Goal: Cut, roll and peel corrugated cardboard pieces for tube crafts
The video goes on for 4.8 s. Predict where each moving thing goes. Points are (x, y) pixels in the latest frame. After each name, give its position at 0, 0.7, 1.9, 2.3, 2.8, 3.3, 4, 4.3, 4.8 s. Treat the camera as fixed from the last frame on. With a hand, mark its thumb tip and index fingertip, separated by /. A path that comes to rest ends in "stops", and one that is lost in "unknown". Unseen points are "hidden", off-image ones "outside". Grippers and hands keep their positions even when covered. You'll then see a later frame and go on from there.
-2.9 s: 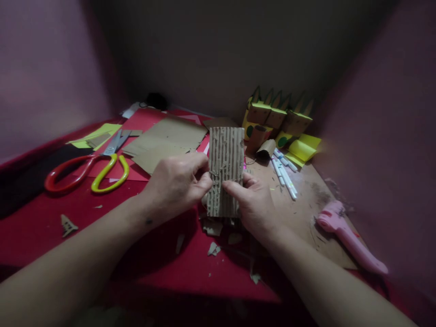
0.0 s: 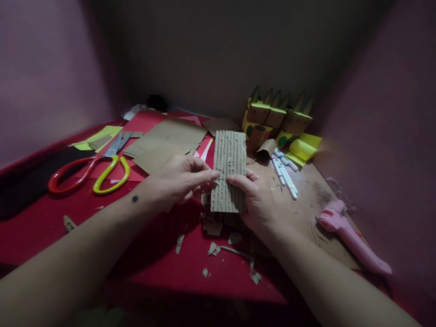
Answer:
narrow-ridged corrugated cardboard rectangle: (229, 172) (234, 163) (226, 167) (229, 179) (230, 179) (230, 178) (229, 171) (228, 172) (223, 177)
left hand: (218, 172)/(210, 182) (217, 175)/(219, 178) (212, 166)/(214, 165) (215, 172)/(218, 174) (216, 174)/(217, 177) (216, 176)/(216, 183) (214, 175)/(216, 184) (212, 178)/(210, 189) (209, 176)/(207, 184)
right hand: (226, 176)/(226, 168) (223, 179)/(223, 171) (218, 188)/(219, 171) (221, 182)/(224, 168) (220, 185)/(225, 173) (217, 185)/(223, 174) (217, 184)/(218, 174) (216, 185)/(217, 175) (215, 187)/(216, 176)

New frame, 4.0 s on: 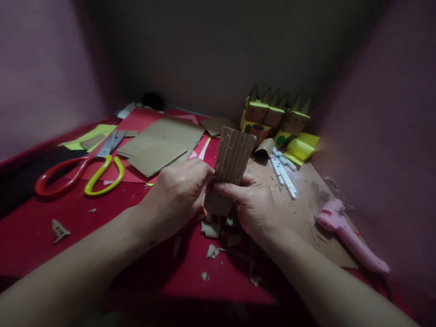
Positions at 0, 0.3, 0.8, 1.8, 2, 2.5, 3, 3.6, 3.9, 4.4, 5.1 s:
narrow-ridged corrugated cardboard rectangle: (228, 172) (227, 173) (221, 177) (225, 182) (225, 182) (225, 184) (224, 182) (228, 178) (226, 179) (231, 172) (230, 173)
left hand: (212, 176)/(215, 185) (210, 179)/(208, 190) (207, 177)/(205, 185) (195, 165)/(193, 160) (211, 169)/(213, 165) (216, 170)/(216, 174) (213, 167)/(215, 172) (209, 170)/(210, 172) (211, 173)/(217, 179) (210, 176)/(206, 183) (212, 182)/(209, 192)
right hand: (216, 185)/(217, 174) (214, 186)/(216, 176) (213, 188)/(214, 177) (222, 184)/(220, 170) (220, 184)/(219, 169) (219, 186)/(219, 172) (219, 184)/(219, 171) (223, 179)/(222, 170) (221, 182)/(220, 171) (227, 173)/(227, 167) (228, 172)/(227, 168)

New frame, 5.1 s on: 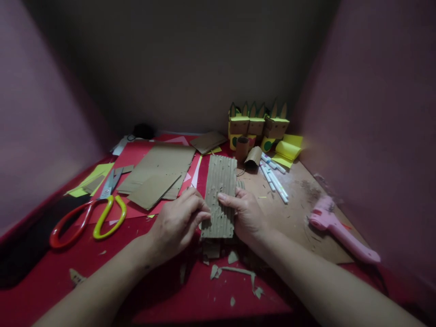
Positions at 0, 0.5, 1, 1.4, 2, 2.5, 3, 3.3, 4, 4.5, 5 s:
narrow-ridged corrugated cardboard rectangle: (219, 196) (219, 198) (222, 195) (222, 197) (224, 196) (215, 206) (216, 204) (203, 196) (216, 181) (206, 190) (208, 197)
left hand: (204, 209)/(203, 218) (210, 208)/(215, 205) (205, 211)/(201, 224) (211, 213)/(212, 222) (222, 227)/(216, 233) (208, 198)/(215, 194) (191, 191)/(189, 203) (191, 189)/(191, 191) (215, 174)/(218, 167) (216, 176)/(218, 177) (215, 183)/(216, 182)
right hand: (217, 197)/(217, 191) (215, 198)/(216, 191) (219, 194)/(220, 187) (218, 195)/(220, 188) (218, 194)/(220, 190) (208, 207)/(208, 204) (208, 206)/(208, 200) (211, 199)/(214, 202) (210, 195)/(209, 189) (205, 213)/(201, 216) (202, 219)/(198, 215)

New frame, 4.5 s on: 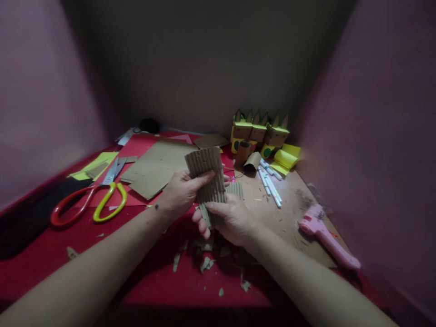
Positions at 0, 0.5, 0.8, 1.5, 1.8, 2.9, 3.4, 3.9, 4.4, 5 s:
narrow-ridged corrugated cardboard rectangle: (208, 185) (210, 191) (203, 199) (267, 152) (258, 154) (222, 198) stops
wide-ridged corrugated cardboard rectangle: (234, 192) (234, 192) (234, 192) (236, 213) (234, 212) (213, 187) (227, 213) (228, 217) (227, 215) (228, 219)
left hand: (218, 173)/(220, 175) (217, 179)/(218, 179) (205, 165)/(207, 167) (239, 218)/(229, 191) (237, 219)/(223, 204) (212, 187)/(197, 185) (215, 186)/(217, 182) (213, 196)/(214, 196) (209, 192)/(212, 194) (208, 191)/(204, 199)
right hand: (205, 206)/(201, 209) (202, 211)/(197, 207) (197, 221)/(191, 219) (250, 167)/(246, 160) (245, 173)/(243, 170) (231, 176)/(227, 177) (223, 191)/(221, 186) (219, 196)/(220, 194) (219, 196)/(219, 196) (219, 201)/(220, 201)

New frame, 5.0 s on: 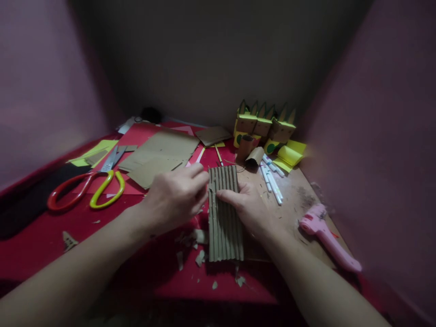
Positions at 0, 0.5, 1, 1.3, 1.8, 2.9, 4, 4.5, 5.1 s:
wide-ridged corrugated cardboard rectangle: (225, 213) (225, 214) (223, 217) (225, 213) (240, 197) outside outside outside (225, 190)
pile of torn cardboard scraps: (200, 250) (200, 250) (200, 250) (200, 250) (200, 250) (173, 322) hidden hidden hidden
left hand: (205, 183)/(201, 191) (208, 187)/(213, 186) (206, 188)/(206, 194) (203, 202)/(196, 214) (204, 205)/(207, 209) (181, 295)/(200, 268) (41, 321)/(61, 303) (114, 245)/(125, 233) (228, 196)/(224, 196)
right hand: (217, 194)/(217, 194) (215, 193)/(215, 190) (213, 197)/(213, 196) (217, 193)/(216, 190) (236, 178)/(235, 177) outside outside (196, 309)/(189, 300) (223, 182)/(221, 178)

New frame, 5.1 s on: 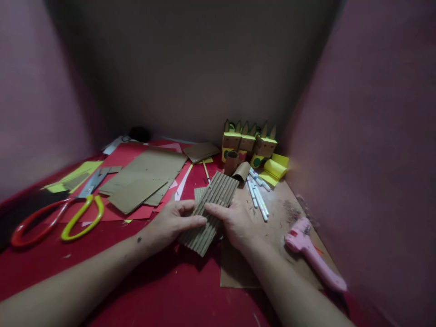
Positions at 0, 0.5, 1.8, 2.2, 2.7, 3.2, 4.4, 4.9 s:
wide-ridged corrugated cardboard rectangle: (209, 213) (193, 240) (197, 216) (194, 213) (194, 214) (195, 216) (199, 197) (201, 199)
left hand: (211, 219)/(209, 218) (196, 202)/(192, 212) (197, 223)/(204, 206) (195, 223)/(201, 204) (192, 225)/(199, 216) (193, 225)/(195, 222) (195, 210)/(193, 205) (193, 207)/(194, 204)
right hand: (206, 204)/(205, 199) (186, 226)/(187, 224) (196, 218)/(197, 209) (190, 225)/(195, 212) (192, 226)/(190, 211) (191, 224)/(192, 212) (186, 216)/(195, 204) (194, 210)/(198, 202)

